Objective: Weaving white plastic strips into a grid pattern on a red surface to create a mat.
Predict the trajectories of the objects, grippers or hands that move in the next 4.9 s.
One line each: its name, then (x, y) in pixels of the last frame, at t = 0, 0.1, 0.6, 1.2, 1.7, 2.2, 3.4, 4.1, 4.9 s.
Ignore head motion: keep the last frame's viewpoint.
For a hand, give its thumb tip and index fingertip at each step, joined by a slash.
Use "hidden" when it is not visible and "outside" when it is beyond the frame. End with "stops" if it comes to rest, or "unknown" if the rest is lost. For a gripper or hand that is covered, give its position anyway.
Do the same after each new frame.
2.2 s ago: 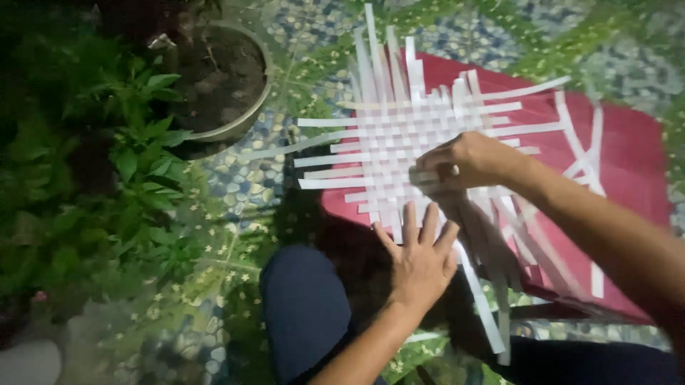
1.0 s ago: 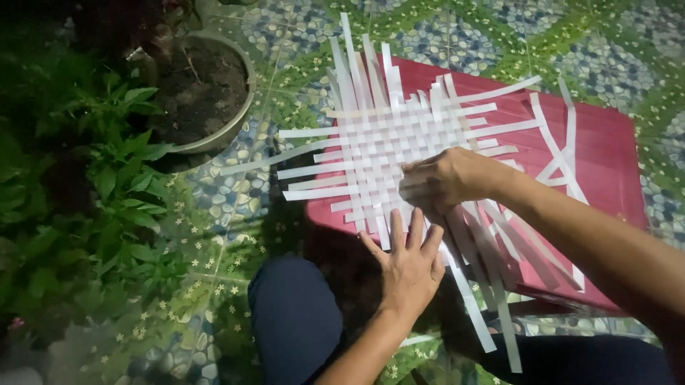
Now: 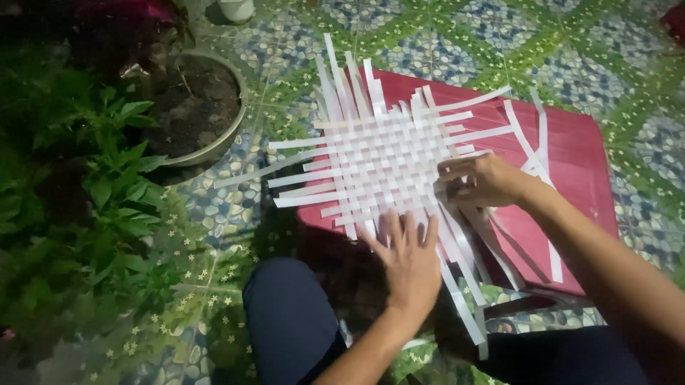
left hand: (435, 250)/(437, 220) (467, 243)/(460, 218) (482, 255)/(473, 233) (481, 257)/(469, 256) (481, 257)/(470, 256) (456, 269)/(449, 274) (473, 268)/(487, 239) (463, 274)/(487, 240) (462, 273)/(487, 242)
right hand: (452, 203)/(440, 184) (457, 202)/(442, 184) (454, 199)/(442, 186) (455, 205)/(440, 187) (456, 207)/(445, 189) (422, 212)/(410, 196) (402, 226)/(389, 206) (415, 221)/(400, 198) (426, 215)/(415, 204)

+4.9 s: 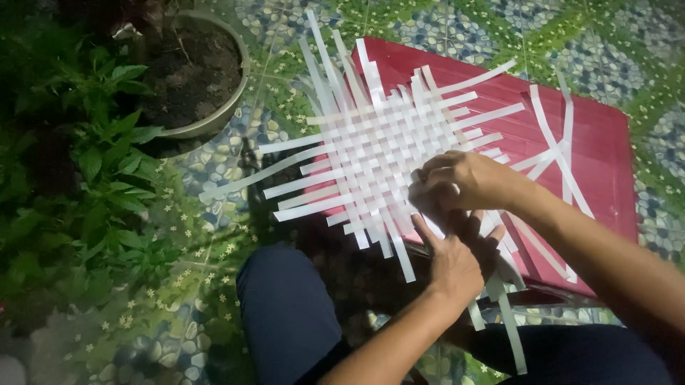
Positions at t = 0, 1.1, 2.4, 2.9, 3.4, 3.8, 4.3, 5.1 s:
left hand: (470, 266)/(499, 235) (471, 269)/(500, 234) (478, 264)/(464, 252) (472, 264)/(453, 251) (489, 263)/(468, 243) (498, 249)/(495, 237) (485, 253)/(476, 247) (499, 250)/(509, 228)
right hand: (439, 204)/(427, 192) (439, 206)/(425, 189) (421, 189)/(416, 187) (431, 188)/(424, 171) (430, 190)/(427, 178) (430, 190)/(426, 183) (430, 184)/(425, 180) (438, 197)/(434, 193)

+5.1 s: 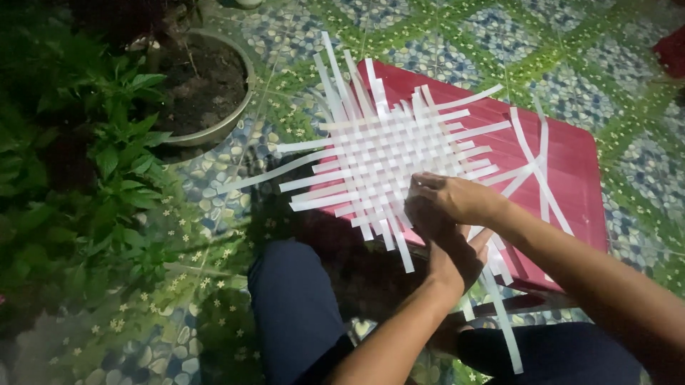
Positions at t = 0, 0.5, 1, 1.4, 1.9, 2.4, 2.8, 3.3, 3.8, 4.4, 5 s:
woven white plastic strip mat: (395, 166) (395, 166) (392, 165) (392, 162) (390, 164) (407, 158) (407, 153) (407, 150) (404, 149) (406, 152) (408, 153)
left hand: (484, 250)/(492, 231) (479, 247)/(481, 232) (476, 252)/(484, 233) (481, 243)/(472, 233) (476, 244)/(471, 233) (466, 259)/(467, 258) (415, 231)/(409, 220) (401, 239)/(387, 218) (390, 241)/(387, 231) (396, 236)/(388, 224) (400, 233)/(389, 213)
right hand: (430, 200)/(426, 197) (434, 201)/(426, 196) (408, 210)/(406, 202) (415, 204)/(410, 194) (394, 212)/(392, 203) (387, 208)/(390, 196) (382, 196)/(382, 188) (383, 195)/(383, 189) (377, 197)/(384, 183) (379, 177)/(363, 167) (371, 178)/(352, 166)

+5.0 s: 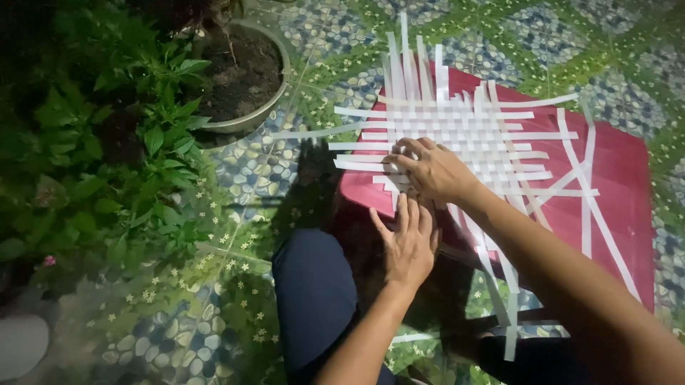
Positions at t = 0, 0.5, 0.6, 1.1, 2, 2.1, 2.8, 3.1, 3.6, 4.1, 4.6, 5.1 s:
woven white plastic strip mat: (447, 149) (459, 151) (452, 153) (454, 160) (448, 151) (444, 155) (436, 160) (433, 158) (430, 155) (428, 158) (433, 154) (435, 153)
left hand: (432, 231)/(422, 209) (438, 232)/(427, 202) (438, 233)/(427, 201) (498, 235)/(508, 202) (513, 231)/(531, 217) (515, 241)/(543, 234) (516, 244)/(526, 243) (511, 246)/(506, 249) (507, 250)/(489, 256) (508, 251)/(490, 256) (493, 253)/(479, 262) (499, 250)/(492, 257)
right hand: (407, 172)/(388, 159) (448, 172)/(436, 153) (483, 178)/(475, 165) (532, 208)/(530, 197) (528, 206)/(522, 196) (527, 205)/(522, 195) (502, 198)/(499, 186) (486, 198)/(484, 190) (483, 198)/(478, 193) (488, 206)/(483, 193) (475, 201)/(468, 190) (413, 200)/(413, 182)

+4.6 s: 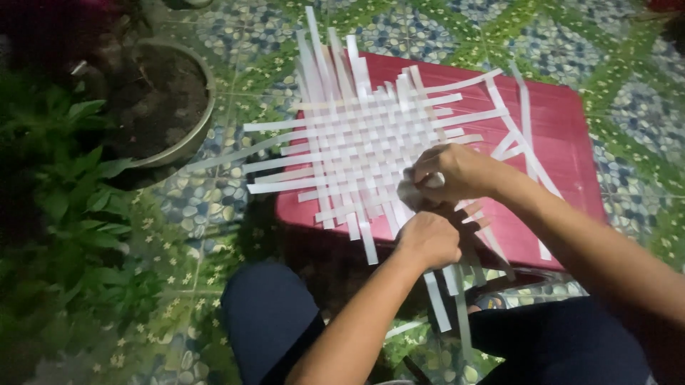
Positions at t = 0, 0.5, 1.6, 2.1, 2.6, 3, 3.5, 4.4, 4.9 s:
left hand: (453, 242)/(443, 253) (457, 239)/(453, 247) (462, 240)/(454, 240) (463, 237)/(452, 235) (460, 236)/(442, 242) (456, 233)/(440, 239) (456, 239)/(442, 242) (460, 241)/(458, 231) (478, 236)/(477, 225)
right hand: (422, 196)/(414, 185) (359, 210)/(355, 190) (410, 199)/(393, 183) (401, 192)/(386, 179) (345, 205)/(343, 193) (349, 205)/(351, 200) (348, 203)/(342, 188) (445, 173)/(447, 164) (484, 175)/(484, 158)

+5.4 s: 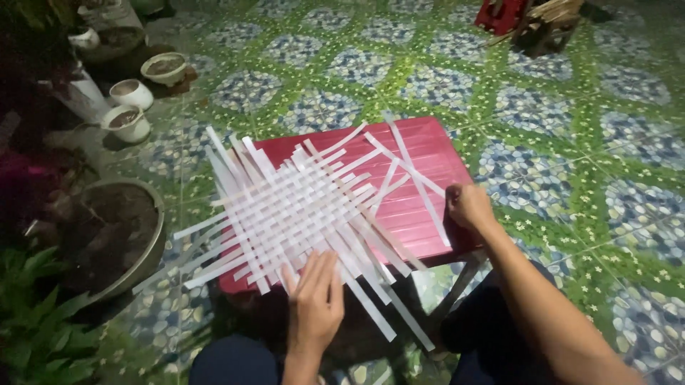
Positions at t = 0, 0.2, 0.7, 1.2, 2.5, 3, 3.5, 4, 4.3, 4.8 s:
woven white plastic strip mat: (291, 213) (291, 213) (291, 213) (291, 213) (293, 213) (295, 216) (287, 223) (285, 225) (282, 228) (274, 236)
long white plastic strip: (424, 180) (430, 182) (425, 189) (437, 189) (441, 195) stops
left hand: (338, 278)/(338, 256) (305, 287)/(310, 267) (232, 356)/(229, 344) (234, 352)/(226, 343) (231, 353)/(224, 345) (231, 350)/(218, 343) (227, 297)/(224, 309) (244, 282)/(270, 296) (250, 285)/(265, 289) (243, 305)/(266, 296)
right hand: (454, 199)/(447, 199) (454, 203)/(449, 198) (435, 204)/(439, 202) (440, 200)/(442, 194) (355, 217)/(355, 207) (357, 223)/(368, 228) (355, 232)/(367, 234) (348, 246)/(359, 235) (343, 254)/(356, 244) (339, 240)/(356, 240)

